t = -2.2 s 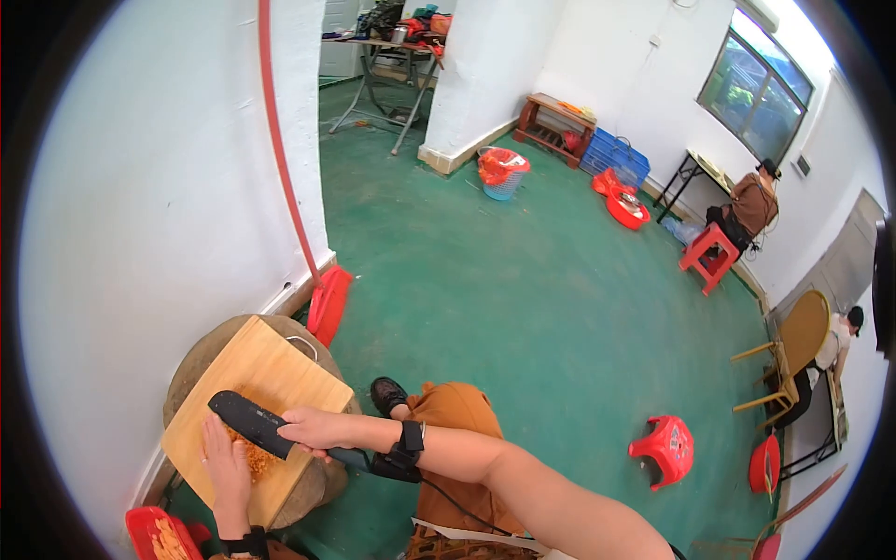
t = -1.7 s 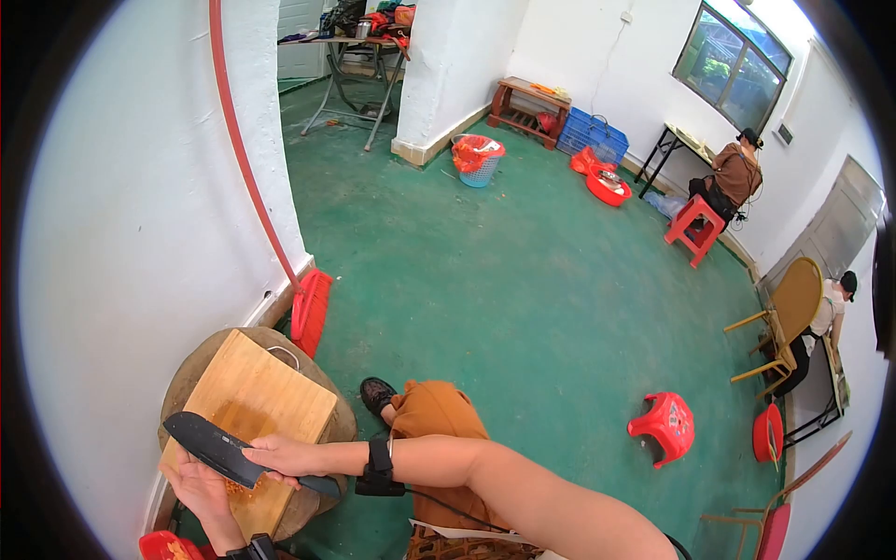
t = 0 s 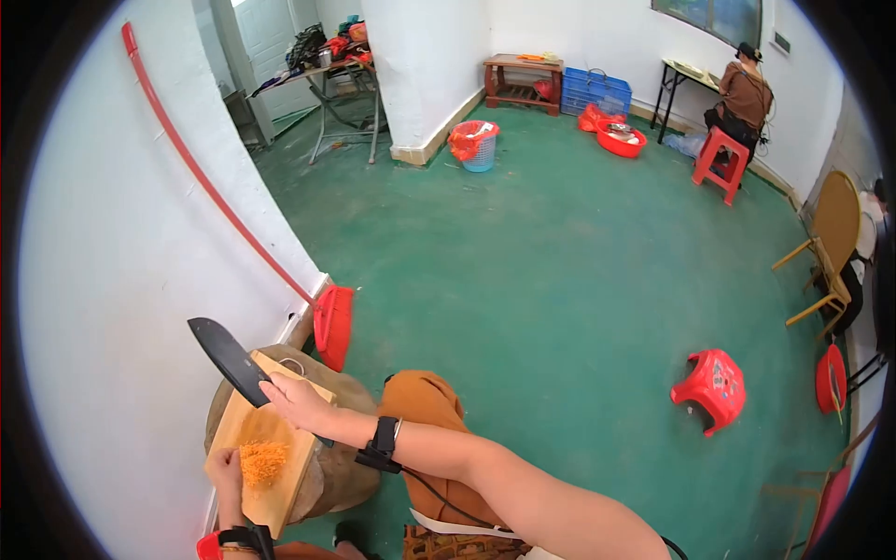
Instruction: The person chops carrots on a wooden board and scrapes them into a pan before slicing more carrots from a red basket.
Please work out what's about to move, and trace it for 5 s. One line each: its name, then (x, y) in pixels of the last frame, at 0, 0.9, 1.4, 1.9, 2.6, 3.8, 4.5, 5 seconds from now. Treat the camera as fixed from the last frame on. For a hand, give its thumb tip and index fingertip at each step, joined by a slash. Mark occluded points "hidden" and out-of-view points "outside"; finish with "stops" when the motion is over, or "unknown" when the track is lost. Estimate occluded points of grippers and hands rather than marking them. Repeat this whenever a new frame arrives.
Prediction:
black kitchen knife: (255, 384) hidden hidden (721, 556) (747, 500) (614, 327) (234, 413) (177, 521)
two-handled metal pan: hidden hidden hidden hidden hidden hidden (689, 328) (467, 275)

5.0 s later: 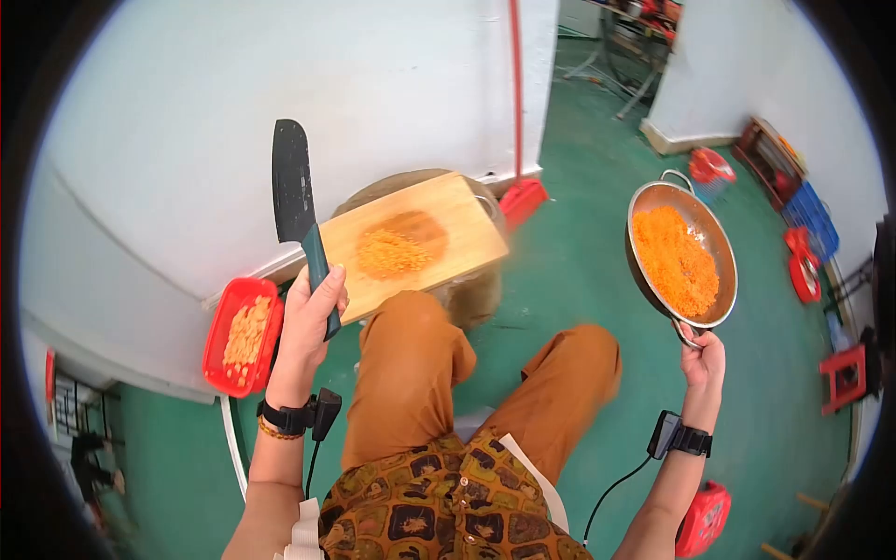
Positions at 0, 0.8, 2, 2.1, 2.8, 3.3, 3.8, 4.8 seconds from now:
black kitchen knife: (301, 224) (344, 236) (456, 235) (457, 231) (472, 268) (424, 269) (390, 262) (543, 264)
two-handled metal pan: (682, 255) (578, 247) (548, 287) stops
pile of finely chopped carrot: (392, 253) (392, 253) (392, 253) (392, 253) (392, 253) (393, 241) (379, 241) (538, 215)
left hand: (336, 266)/(336, 282) (373, 278)/(371, 287) (487, 286)/(480, 292) (486, 282)/(482, 287) (404, 276)/(358, 246) (413, 252)/(368, 227) (394, 233)/(370, 225) (546, 227)/(544, 215)
right hand: (694, 341)/(690, 314) (596, 302)/(596, 284) (507, 239)/(495, 251) (476, 247)/(467, 258) (475, 278)/(478, 279) (425, 281)/(429, 281) (387, 284)/(387, 282) (534, 277)/(531, 276)

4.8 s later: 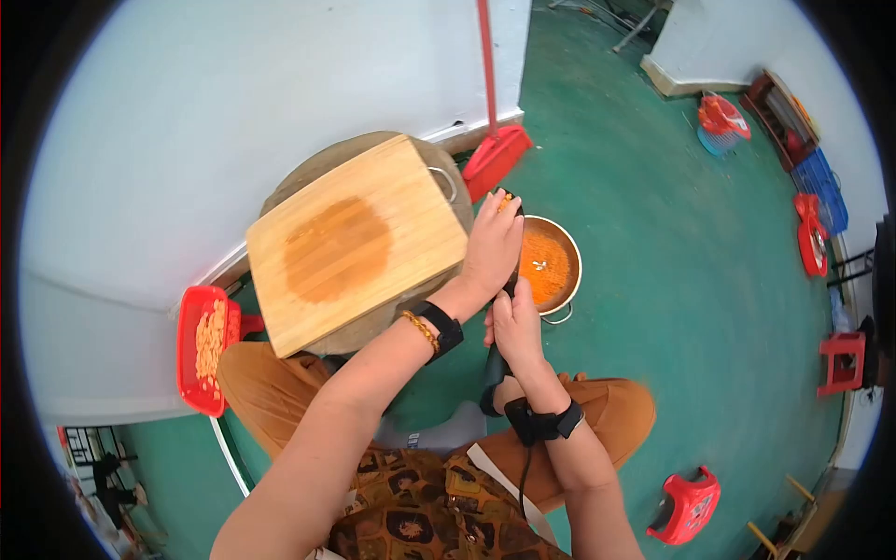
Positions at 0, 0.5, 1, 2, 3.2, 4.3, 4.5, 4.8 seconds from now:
black kitchen knife: (514, 274) (580, 275) (579, 269) (568, 261) (391, 230) (381, 228) stops
handful of carrot slices: hidden hidden hidden hidden hidden (185, 336) (164, 292) (278, 235)
left hand: (518, 221)/(515, 202) (550, 218)/(550, 234) (558, 188)/(561, 213) (560, 176)/(560, 176) (227, 339)/(208, 343) (187, 331)/(185, 329) (170, 287)/(167, 279) (297, 252)/(299, 237)
right hand: (500, 295)/(497, 292) (578, 286)/(582, 290) (576, 285)/(581, 285) (569, 275)/(579, 264) (395, 242)/(400, 228) (389, 241)/(390, 242) stops

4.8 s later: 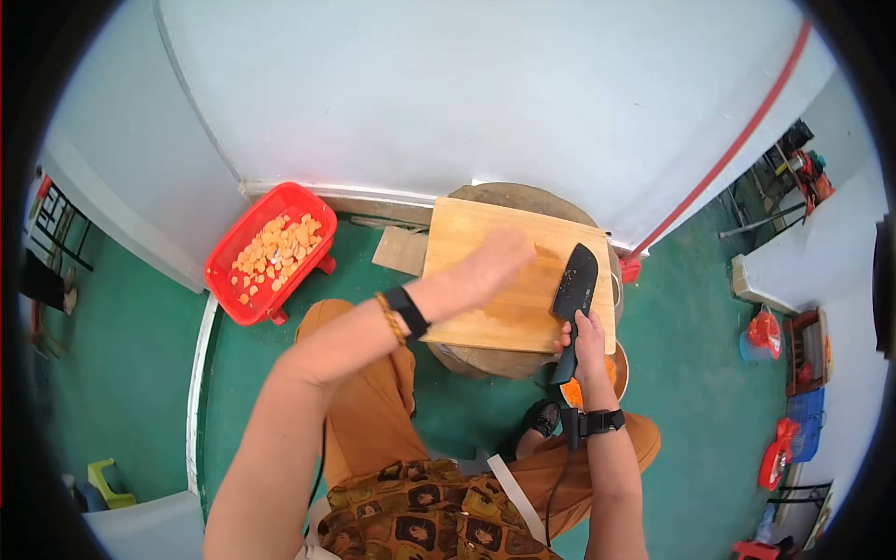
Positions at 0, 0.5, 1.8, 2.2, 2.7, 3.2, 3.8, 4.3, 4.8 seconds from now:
handful of carrot slices: (529, 252) (542, 292) (533, 278) (536, 290) (524, 291) stops
left hand: (510, 268)/(529, 261) (526, 318)/(536, 306) (547, 292)/(543, 288) (539, 287)/(534, 288) (546, 287)/(542, 285) stops

